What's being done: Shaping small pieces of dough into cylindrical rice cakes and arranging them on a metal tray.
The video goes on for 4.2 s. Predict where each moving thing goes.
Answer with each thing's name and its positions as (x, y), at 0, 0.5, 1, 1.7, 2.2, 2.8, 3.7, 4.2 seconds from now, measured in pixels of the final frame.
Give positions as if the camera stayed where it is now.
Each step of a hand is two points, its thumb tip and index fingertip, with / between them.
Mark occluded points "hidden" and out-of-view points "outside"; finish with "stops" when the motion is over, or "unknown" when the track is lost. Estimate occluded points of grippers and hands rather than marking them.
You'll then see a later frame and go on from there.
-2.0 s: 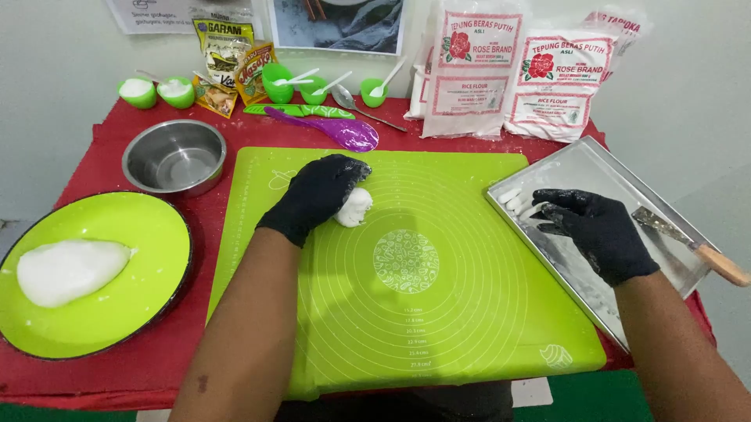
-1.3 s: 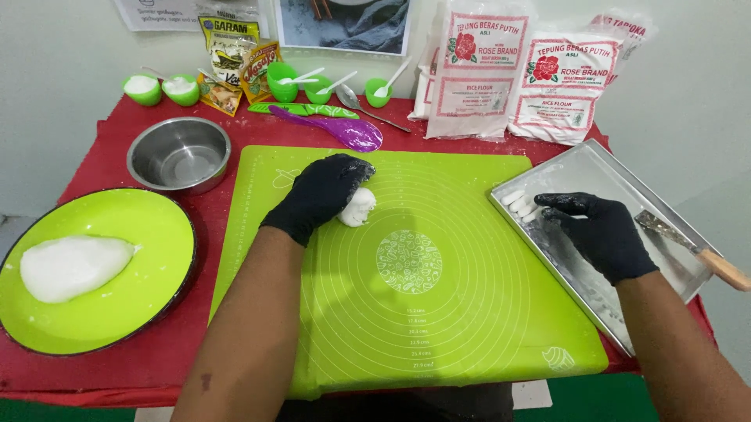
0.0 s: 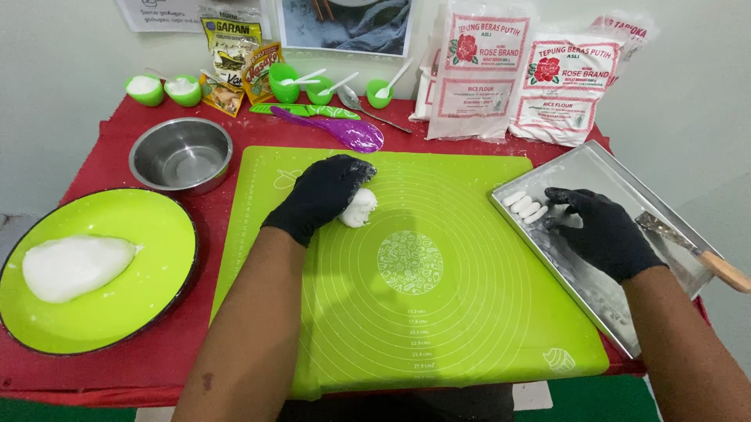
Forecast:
left hand: (363, 183)/(369, 170) (362, 184)/(367, 170) (362, 191)/(368, 170) (362, 192)/(369, 170) (357, 160)/(360, 154) (374, 162)/(371, 156) stops
right hand: (557, 229)/(548, 193) (560, 222)/(548, 205) (556, 223)/(551, 201) (562, 206)/(559, 189) (374, 215)/(373, 198) (364, 208)/(368, 189) stops

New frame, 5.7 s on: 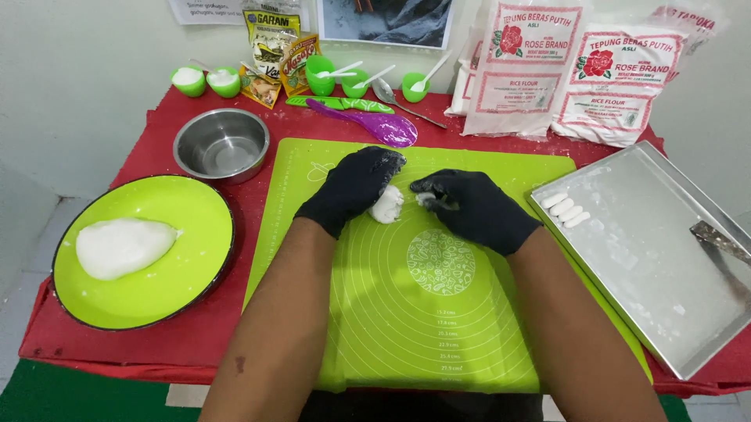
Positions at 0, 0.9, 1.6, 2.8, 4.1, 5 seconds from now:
small white dough piece: (425, 198) (429, 199) (441, 199) (420, 194) (446, 201) (435, 209)
right hand: (422, 201)/(420, 195) (422, 206)/(423, 198) (441, 203)/(437, 199) (422, 201)/(419, 189) (441, 209)/(443, 204) (425, 219)/(424, 213)

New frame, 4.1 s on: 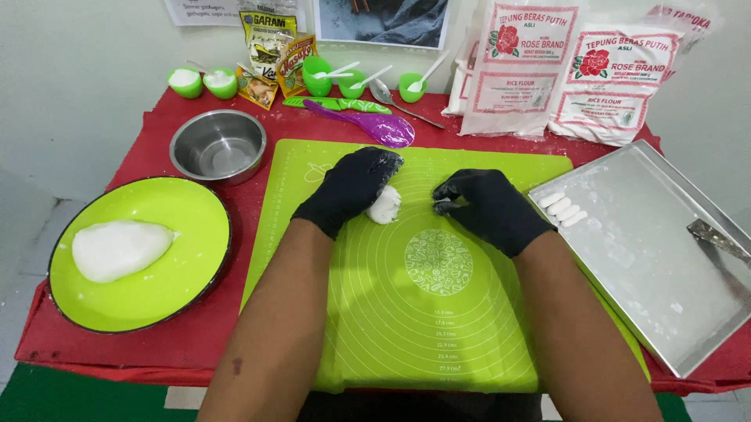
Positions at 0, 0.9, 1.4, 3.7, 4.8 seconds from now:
right hand: (437, 208)/(439, 204) (422, 219)/(420, 213) (430, 207)/(429, 200) stops

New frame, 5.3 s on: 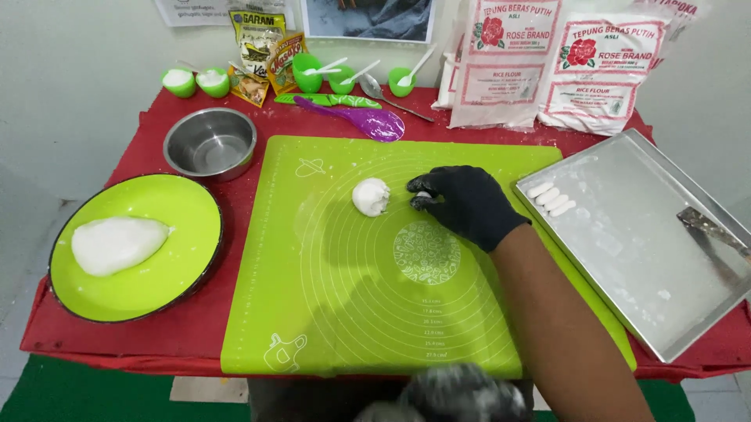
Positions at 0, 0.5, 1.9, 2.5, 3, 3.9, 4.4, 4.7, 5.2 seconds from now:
small white dough piece: (424, 195) (427, 194) (414, 203) (410, 215) (414, 203) (404, 217) (411, 217) (415, 217) (411, 223)
right hand: (414, 200)/(418, 193) (423, 197)/(417, 192) (414, 210)/(413, 202) (402, 224)/(405, 219) (408, 208)/(407, 205) (401, 226)/(402, 218) (394, 250)/(395, 246) (409, 219)/(410, 214) (412, 209)/(416, 215)

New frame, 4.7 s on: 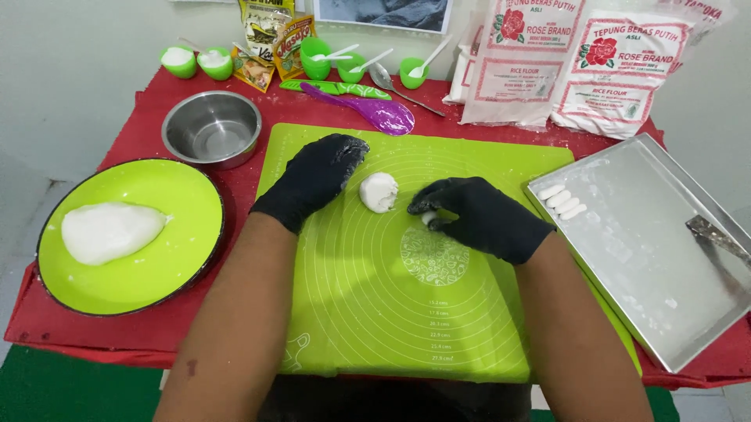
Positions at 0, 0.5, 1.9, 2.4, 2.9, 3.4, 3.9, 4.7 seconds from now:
small white dough piece: (428, 218) (423, 224) (428, 210) (427, 197) (426, 228) (432, 240) (438, 252) hidden
right hand: (422, 220)/(422, 214) (425, 209)/(429, 215) (416, 223)/(420, 212) (418, 204)/(417, 199) (436, 238)/(423, 208) (444, 255)/(441, 243) (439, 258)/(429, 244) (417, 285)/(425, 216)

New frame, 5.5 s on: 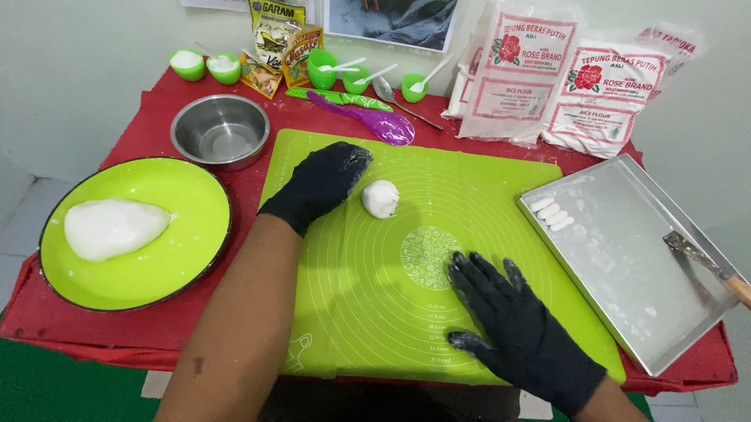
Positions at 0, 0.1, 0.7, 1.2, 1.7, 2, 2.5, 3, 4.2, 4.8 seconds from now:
small white dough piece: hidden hidden (426, 250) (435, 268) (436, 266) (436, 264) (436, 264) (437, 264) (446, 275) (423, 248)
right hand: (451, 337)/(449, 275) (437, 326)/(437, 260) (430, 298)/(420, 242) (437, 337)/(438, 271) (407, 275)/(407, 213) (455, 326)/(439, 281) (414, 303)/(412, 238) (448, 324)/(440, 270) (484, 339)/(462, 285) (421, 266)/(412, 224)

